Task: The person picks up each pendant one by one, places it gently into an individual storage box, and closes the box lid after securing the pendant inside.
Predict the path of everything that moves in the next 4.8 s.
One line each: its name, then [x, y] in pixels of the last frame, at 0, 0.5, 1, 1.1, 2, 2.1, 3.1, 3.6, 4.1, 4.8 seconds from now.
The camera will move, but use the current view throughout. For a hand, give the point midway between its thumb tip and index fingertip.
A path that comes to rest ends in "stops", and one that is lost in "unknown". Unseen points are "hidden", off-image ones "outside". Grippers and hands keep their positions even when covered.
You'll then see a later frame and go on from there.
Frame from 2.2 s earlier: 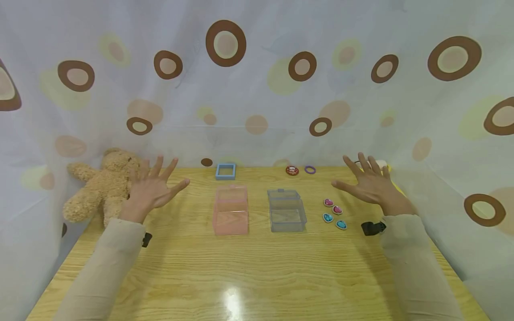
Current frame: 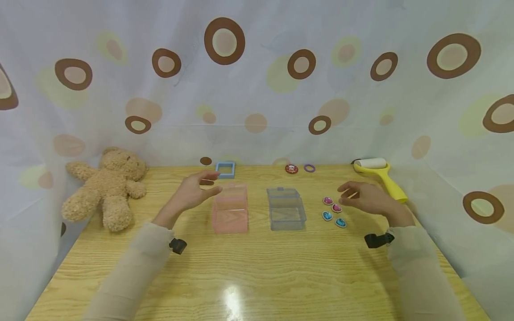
blue heart pendant: [341, 223] [341, 223] [341, 223] [341, 223] [341, 223] [341, 223] [339, 222] [339, 222] [337, 218] [327, 205]
left hand: [229, 181] [240, 185] [252, 190] [255, 190] [270, 199] [272, 201] [278, 209] stops
right hand: [340, 195] [340, 200] [340, 203] [341, 204] [341, 211] [341, 213] [341, 221] [340, 221] [340, 217] [330, 206]

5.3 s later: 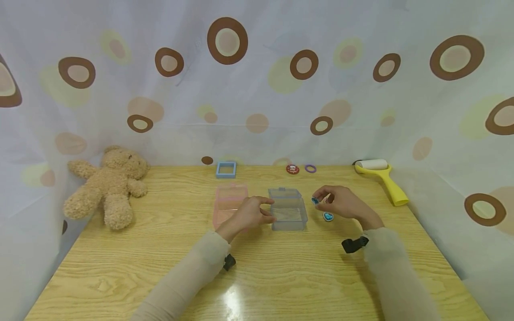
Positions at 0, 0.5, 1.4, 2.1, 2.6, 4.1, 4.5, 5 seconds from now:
blue heart pendant: [315, 201] [302, 200] [292, 209] [291, 214] stops
right hand: [318, 202] [306, 201] [297, 209] [295, 213] [296, 211] [322, 207] [328, 213] [329, 214]

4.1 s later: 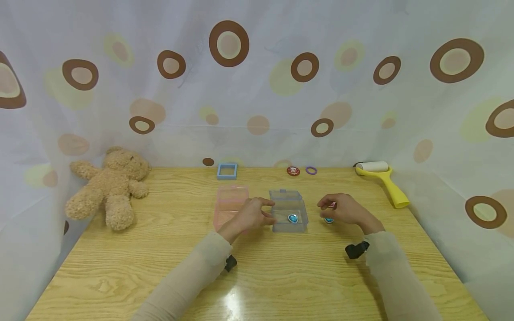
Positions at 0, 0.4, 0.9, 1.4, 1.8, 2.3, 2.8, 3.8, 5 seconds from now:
blue heart pendant: [328, 219] [328, 217] [328, 219] [327, 218] [324, 212] [317, 205] [305, 202] [291, 213] [282, 219]
right hand: [323, 208] [329, 215] [329, 216] [330, 217] [326, 212] [320, 204] [309, 203] [295, 212] [296, 209]

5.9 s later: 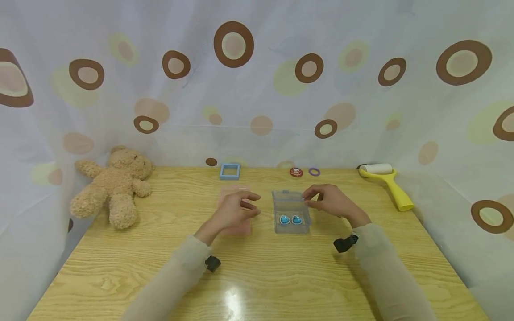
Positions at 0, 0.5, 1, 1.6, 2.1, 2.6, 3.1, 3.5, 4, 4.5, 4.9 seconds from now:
pink heart pendant: hidden [341, 214] [341, 214] [341, 214] [341, 214] [340, 212] [340, 212] [339, 211] [336, 206] [326, 197] [313, 194]
left hand: [266, 203] [251, 199] [236, 198] [228, 202] [227, 209] stops
right hand: [308, 199] [316, 196] [323, 195] [329, 197] [337, 202] [339, 208] [340, 211] [340, 211] [338, 204] [328, 197] [315, 194]

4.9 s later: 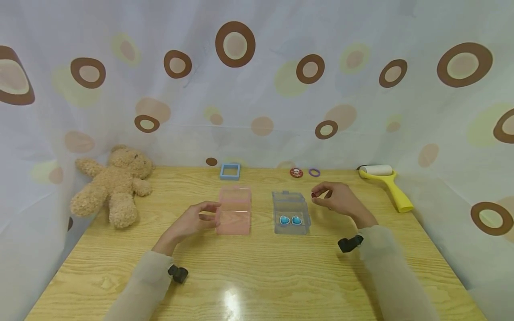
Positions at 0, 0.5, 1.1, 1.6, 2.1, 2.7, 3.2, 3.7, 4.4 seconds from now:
pink heart pendant: [313, 194] [297, 195] [274, 198] [255, 203] [243, 208] [240, 215] [239, 220] stops
right hand: [316, 195] [299, 195] [278, 199] [259, 203] [249, 208] [243, 216] [244, 216] [248, 211] [266, 199]

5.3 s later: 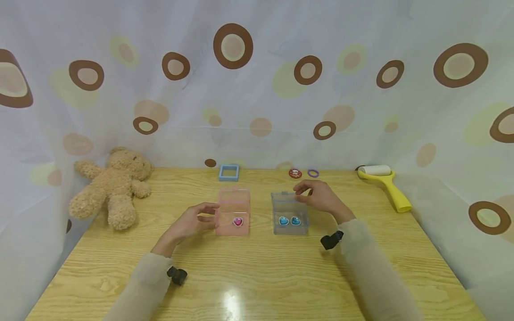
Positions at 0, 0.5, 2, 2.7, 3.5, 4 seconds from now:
pink heart pendant: hidden hidden [329, 205] [326, 203] [308, 193] [291, 194]
right hand: [299, 193] [315, 194] [331, 205] [329, 201] [311, 194] [295, 194]

